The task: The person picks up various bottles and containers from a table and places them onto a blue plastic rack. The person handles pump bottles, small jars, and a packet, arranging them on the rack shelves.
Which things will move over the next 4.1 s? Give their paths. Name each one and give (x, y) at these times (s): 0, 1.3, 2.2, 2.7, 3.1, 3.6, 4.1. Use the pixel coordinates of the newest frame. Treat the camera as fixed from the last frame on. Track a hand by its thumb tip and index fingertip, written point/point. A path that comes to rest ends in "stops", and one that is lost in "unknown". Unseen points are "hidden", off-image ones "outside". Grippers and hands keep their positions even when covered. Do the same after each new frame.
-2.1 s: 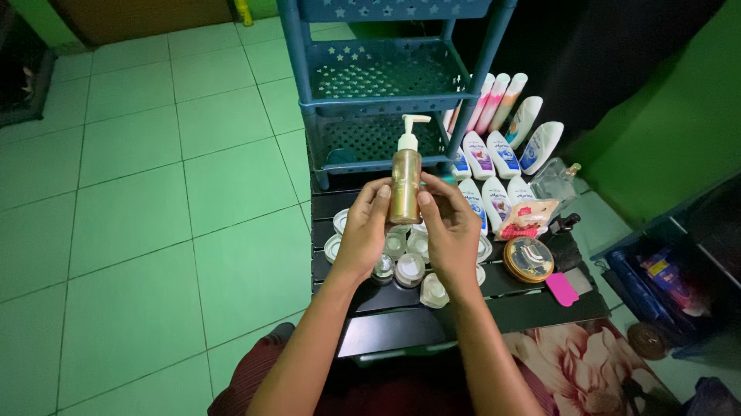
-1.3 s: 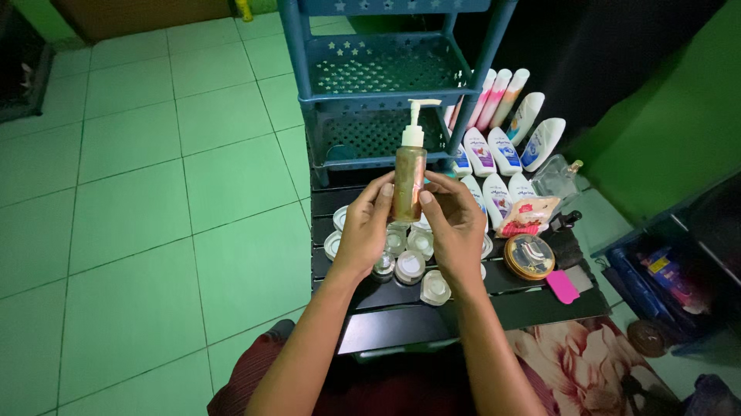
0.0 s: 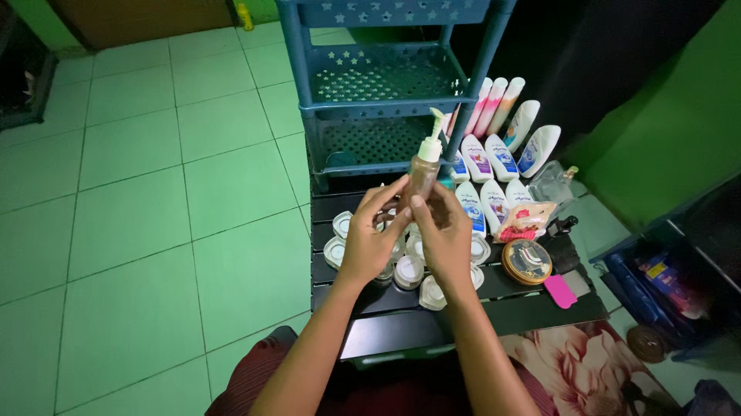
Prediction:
amber pump bottle: (421, 176) (408, 169) outside outside outside outside outside
left hand: (412, 213)/(406, 178) (394, 205)/(385, 177) (311, 35)/(305, 20) outside outside outside outside
right hand: (416, 199)/(420, 180) (398, 195)/(402, 177) (387, 37)/(399, 16) outside outside outside outside

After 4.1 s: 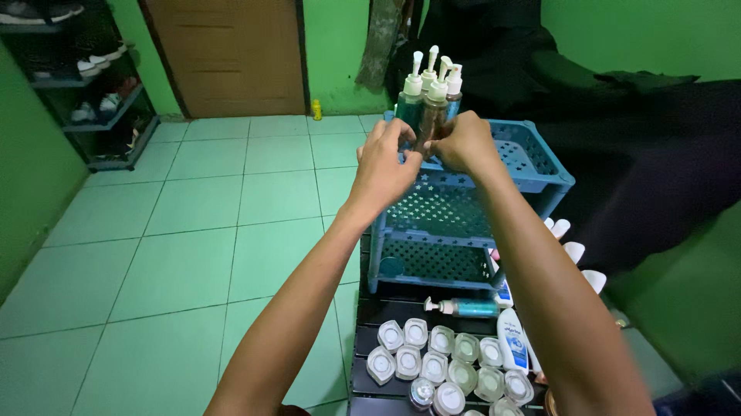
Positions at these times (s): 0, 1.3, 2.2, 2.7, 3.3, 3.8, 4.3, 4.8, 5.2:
amber pump bottle: (432, 119) (428, 135) stops
left hand: (411, 153)/(409, 138) (389, 237)/(368, 224) (428, 304)/(415, 294) (425, 300)/(420, 300) (425, 294)/(422, 293) (432, 292)/(427, 283) (440, 293)/(433, 282) (442, 290)/(440, 279) (441, 291)/(446, 271)
right hand: (428, 149)/(440, 140) (499, 273)/(505, 264) (482, 343)/(489, 331) (488, 344)/(493, 332) (501, 333)/(511, 319) (502, 328)/(504, 314) (497, 331)/(502, 320) (501, 327)/(496, 327) (482, 335)/(489, 315)

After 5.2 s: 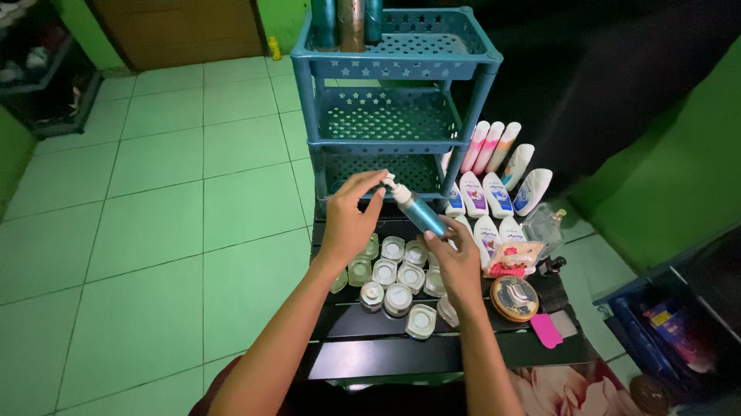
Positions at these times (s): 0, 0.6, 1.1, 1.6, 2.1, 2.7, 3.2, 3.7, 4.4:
left hand: (381, 191)/(384, 171) (401, 199)/(397, 177) (414, 212)/(426, 196) (406, 215)/(421, 196) (411, 218)/(416, 198) (410, 213)/(408, 196) (426, 223)/(412, 201) (422, 240)/(412, 196) (404, 213)/(408, 197)
right hand: (430, 234)/(439, 218) (426, 231)/(445, 208) (417, 236)/(440, 200) (411, 245)/(425, 207) (431, 230)/(443, 200) (427, 235)/(428, 206) (432, 234)/(424, 209) (443, 232)/(433, 208) (448, 228)/(434, 215)

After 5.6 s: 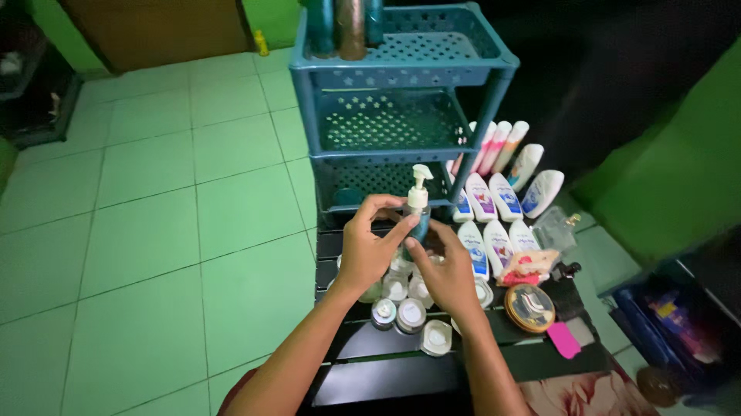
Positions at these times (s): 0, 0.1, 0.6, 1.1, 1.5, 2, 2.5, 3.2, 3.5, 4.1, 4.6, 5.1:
teal pump bottle: (418, 217) (415, 215) outside (381, 20) (381, 16) (380, 11) (386, 18) stops
left hand: (415, 221)/(400, 204) (411, 212)/(398, 196) (335, 41)/(322, 33) (354, 43)/(340, 34) (361, 54)/(345, 45) (360, 52)/(346, 46) (362, 54)/(342, 44) (409, 188)/(393, 152) (448, 235)/(435, 202) (516, 265)/(512, 233) (529, 236)/(539, 223) (520, 231)/(540, 216)
right hand: (408, 242)/(419, 220) (407, 235)/(419, 211) (413, 36)/(431, 10) (380, 47)/(401, 21) (377, 40)/(398, 8) (377, 44)/(398, 16) (380, 34)/(412, 2) (499, 191)/(517, 168) (550, 236)/(564, 219) (606, 266)/(617, 252) (586, 255)/(598, 241) (557, 247)/(569, 241)

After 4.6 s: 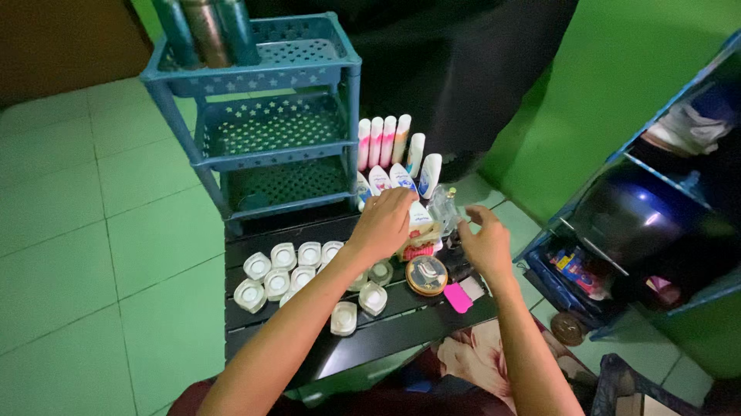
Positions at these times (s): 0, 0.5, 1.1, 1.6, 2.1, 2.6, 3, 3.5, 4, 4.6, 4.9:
clear glass perfume bottle: (443, 209) (440, 206) (453, 190) (372, 184) (308, 188) (275, 182) (272, 185) (303, 185) (283, 175) (280, 174) (292, 173)
left hand: (406, 211)/(413, 198) (400, 208)/(414, 192) (389, 200)/(399, 184) (347, 172)/(362, 179) (282, 181)/(302, 184) (245, 177)/(276, 166) (242, 181)/(270, 169) (265, 189)/(289, 176) (257, 172)/(278, 163) (277, 189)/(294, 176) (294, 198)/(308, 185)
right hand: (461, 220)/(470, 208) (442, 218)/(453, 213) (460, 199)/(472, 190) (402, 170)/(391, 174) (318, 163)/(315, 168) (315, 176)/(290, 165) (313, 182)/(301, 165) (319, 179)/(296, 185) (317, 169)/(312, 166) (297, 157)/(299, 151) (299, 141)/(304, 143)

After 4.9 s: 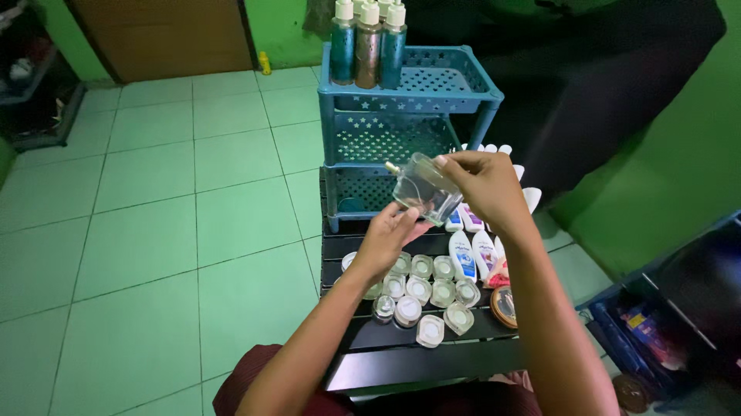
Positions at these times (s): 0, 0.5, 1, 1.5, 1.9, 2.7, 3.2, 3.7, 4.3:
clear glass perfume bottle: (428, 190) (422, 185) (404, 116) (368, 30) (360, 51) (364, 55) (364, 53) (365, 51) (370, 47)
left hand: (414, 211)/(423, 200) (397, 192)/(396, 181) (374, 120)/(367, 95) (345, 30)/(334, 10) (340, 54)/(332, 53) (354, 75)/(307, 14) (347, 73)/(309, 15) (348, 70)/(308, 14) (403, 87)/(376, 53)
right hand: (440, 162)/(438, 163) (454, 172)/(440, 174) (421, 126)/(424, 108) (387, 37)/(391, 20) (377, 57)/(389, 48) (376, 77)/(406, 39) (378, 77)/(397, 43) (380, 78)/(399, 42) (441, 55)/(454, 39)

